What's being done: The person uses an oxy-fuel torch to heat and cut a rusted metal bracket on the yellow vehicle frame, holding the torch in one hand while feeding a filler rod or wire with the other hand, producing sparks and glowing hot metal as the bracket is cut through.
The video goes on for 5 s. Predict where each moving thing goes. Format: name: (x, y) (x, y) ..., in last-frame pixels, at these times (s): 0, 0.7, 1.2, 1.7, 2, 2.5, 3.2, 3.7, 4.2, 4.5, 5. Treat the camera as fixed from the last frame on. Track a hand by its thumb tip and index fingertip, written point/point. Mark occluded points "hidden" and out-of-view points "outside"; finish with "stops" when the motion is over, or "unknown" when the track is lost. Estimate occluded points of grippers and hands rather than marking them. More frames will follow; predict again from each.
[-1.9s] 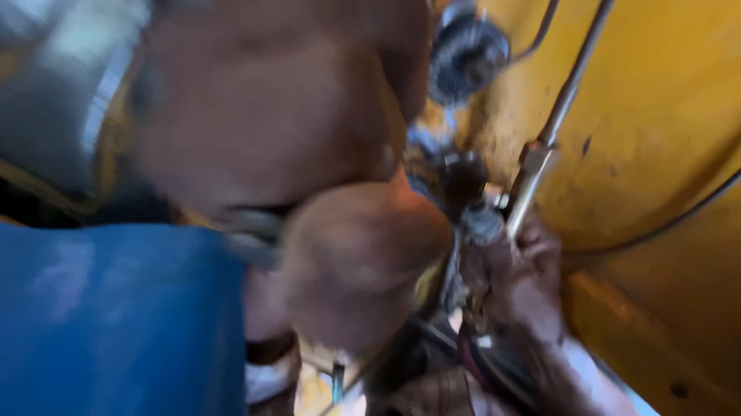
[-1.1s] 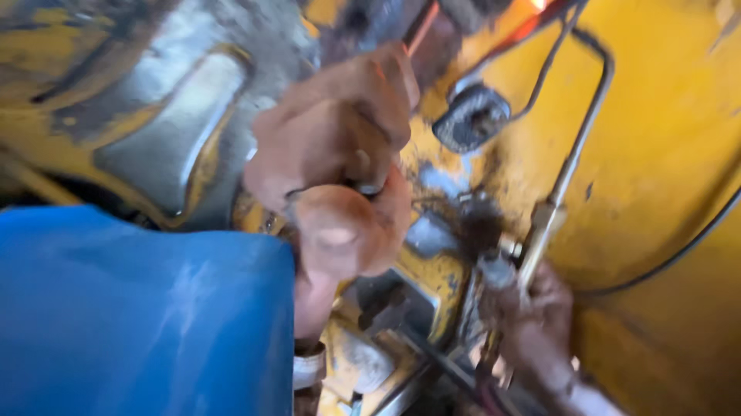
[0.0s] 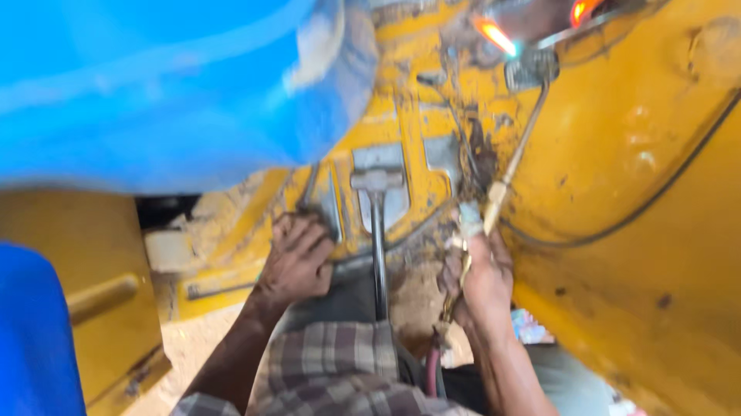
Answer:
brass oxy-fuel torch: (497, 194) (497, 206) (505, 196) (506, 194) (513, 189) (541, 169) (549, 117) (535, 132) (526, 161) (527, 170) (526, 187)
thin filler rod: hidden hidden hidden hidden hidden hidden hidden hidden (353, 37) (363, 20) (397, 32)
long green-handled screwdriver: (308, 196) (293, 227) (293, 227) (293, 227) (293, 227) (293, 227) (293, 227) hidden hidden hidden hidden
left hand: (327, 259)/(331, 249) (453, 293)/(457, 276) (450, 288)/(454, 276) (429, 292)/(435, 285) (324, 314)/(336, 311) (377, 298)/(375, 292) (440, 56)/(450, 33) outside (500, 2)/outside (501, 25)/(500, 3) (491, 26)/(488, 2)
right hand: (473, 227)/(459, 217) (467, 245)/(452, 229) (467, 232)/(453, 223) (472, 229)/(457, 216) (476, 225)/(466, 225) (505, 184)/(490, 184) (515, 142)/(500, 150) (507, 161)/(489, 164) (497, 186)/(475, 180) (488, 190)/(480, 182) (492, 199)/(476, 199)

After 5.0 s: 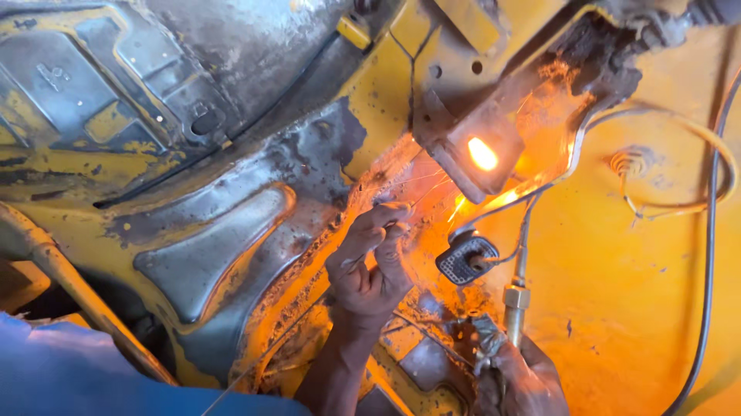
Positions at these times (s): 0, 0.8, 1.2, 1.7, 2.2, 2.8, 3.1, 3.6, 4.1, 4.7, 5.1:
brass oxy-fuel torch: (516, 298) (503, 299) (498, 299) (493, 301) stops
thin filler rod: (303, 318) (347, 292) (392, 290) (389, 307) (389, 306) (388, 307) (387, 305) (387, 306) (386, 303) stops
left hand: (395, 231)/(380, 226) (402, 242)/(398, 238) (419, 251)/(420, 246) (422, 258)/(425, 252) (419, 256)/(424, 251) (418, 257)/(419, 250) (418, 253)/(421, 249) (420, 252)/(423, 248) stops
right hand: (495, 334)/(477, 336) (490, 342)/(474, 331) (490, 340)/(474, 327) (481, 345)/(462, 335) (482, 344)/(462, 340) (479, 342)/(461, 336) (478, 339)/(461, 338) (481, 341)/(465, 334) (475, 338)/(463, 332) (476, 340)/(461, 337) (477, 337)/(463, 332)

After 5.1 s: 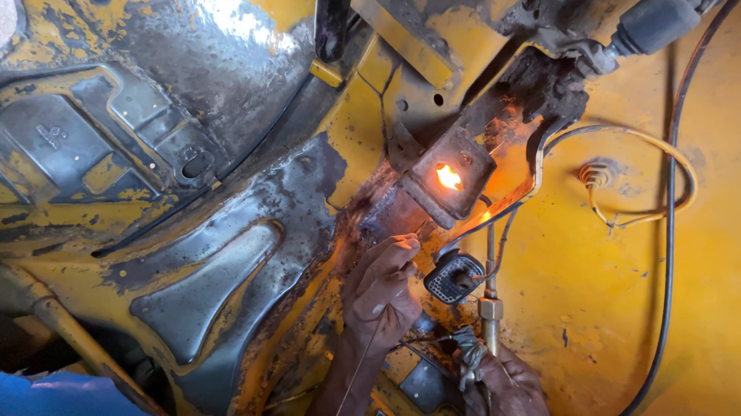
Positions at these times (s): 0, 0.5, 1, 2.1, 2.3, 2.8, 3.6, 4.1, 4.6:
brass oxy-fuel torch: (490, 310) (489, 310) (488, 310) (490, 307) (490, 306) (488, 306) (482, 306) (473, 301) (472, 300)
thin filler rod: (375, 326) (376, 326) (378, 326) (350, 326) (351, 322) (352, 322) (350, 315) (356, 303) (353, 306)
left hand: (413, 273)/(407, 267) (413, 273)/(402, 268) (412, 271)/(402, 268) (400, 261)/(389, 257) (399, 257)/(385, 256) (400, 258)/(385, 257) (398, 255)/(383, 256) (393, 254)/(381, 254) (392, 258)/(383, 253)
right hand: (481, 351)/(468, 346) (482, 354)/(470, 343) (481, 353)/(467, 345) (477, 350)/(465, 338) (477, 348)/(461, 346) (474, 347)/(461, 345) (470, 347)/(461, 334) (470, 339)/(462, 329) (469, 334)/(461, 326)

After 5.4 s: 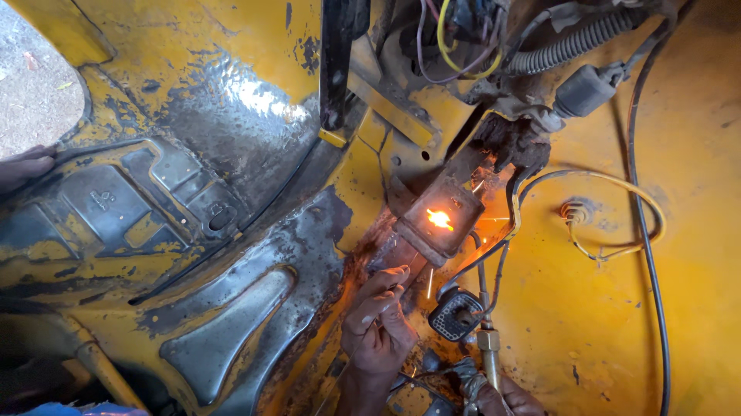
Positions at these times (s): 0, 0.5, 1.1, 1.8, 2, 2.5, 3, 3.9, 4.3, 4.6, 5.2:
left hand: (397, 296)/(387, 293) (400, 295)/(392, 290) (402, 293)/(394, 289) (402, 291)/(395, 290) (402, 292)/(394, 289) (408, 292)/(399, 290) stops

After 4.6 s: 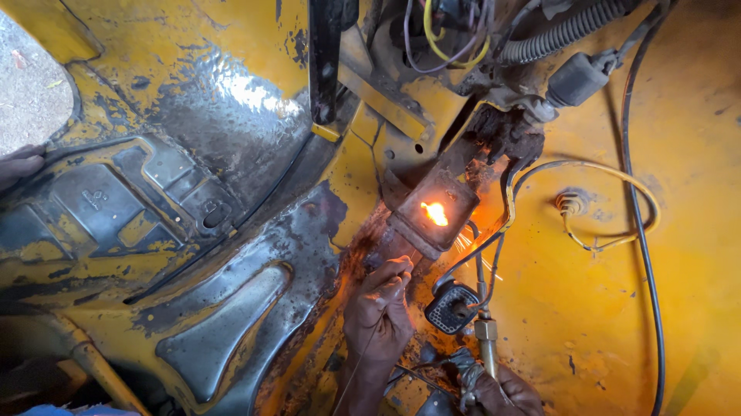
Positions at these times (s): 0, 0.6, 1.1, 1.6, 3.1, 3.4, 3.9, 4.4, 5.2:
brass oxy-fuel torch: (485, 330) (484, 330) (486, 330) (487, 329) (489, 327) (489, 324) (487, 325) (491, 340) outside
thin filler rod: (374, 332) (373, 331) (370, 333) (366, 335) (339, 342) (344, 338) (345, 339) (341, 339) (285, 345)
left hand: (405, 287)/(399, 283) (405, 286)/(399, 282) (404, 282)/(397, 281) (403, 280)/(393, 282) (393, 270)/(387, 270) (393, 272)/(387, 270) (395, 272)/(389, 268) (388, 275)/(381, 278) (346, 287)/(326, 291)
right hand: (481, 373)/(471, 373) (481, 374)/(474, 368) (481, 373)/(468, 366) (480, 370)/(470, 370) (481, 371)/(463, 362) (481, 369)/(462, 358) (478, 366)/(462, 354) (486, 377)/(470, 357) outside/(464, 392)

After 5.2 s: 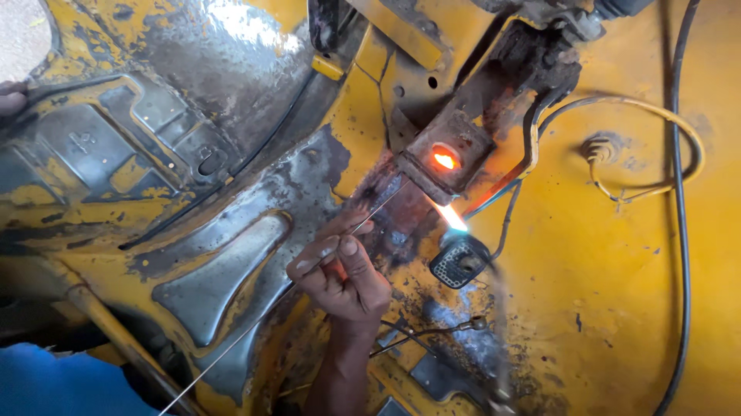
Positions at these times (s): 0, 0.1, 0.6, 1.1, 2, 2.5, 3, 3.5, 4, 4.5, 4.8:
brass oxy-fuel torch: (502, 376) (470, 372) (452, 306) (449, 286) (459, 271) (456, 273) (451, 287) (457, 317) (426, 368) (431, 378) (434, 365)
thin filler rod: (284, 294) (280, 295) (280, 300) (278, 277) (284, 276) (288, 274) (277, 283) (396, 326) outside (397, 399) (397, 374)
left hand: (348, 238)/(327, 241) (343, 239)/(324, 243) (349, 227)/(321, 233) (358, 221)/(331, 227) (361, 223)/(333, 224) (366, 220)/(342, 221) (365, 225)/(345, 228) (425, 368)/(422, 363) (443, 354)/(448, 399) (450, 353)/(454, 400) (447, 316)/(452, 373)
right hand: (464, 371)/(463, 348) (459, 374)/(460, 351) (439, 373)/(458, 332) (443, 379)/(449, 316) (436, 353)/(437, 313) (438, 354)/(440, 312) (429, 375)/(432, 336) (464, 371)/(447, 351) (454, 377)/(431, 371) (466, 389)/(436, 371) outside/(441, 369)

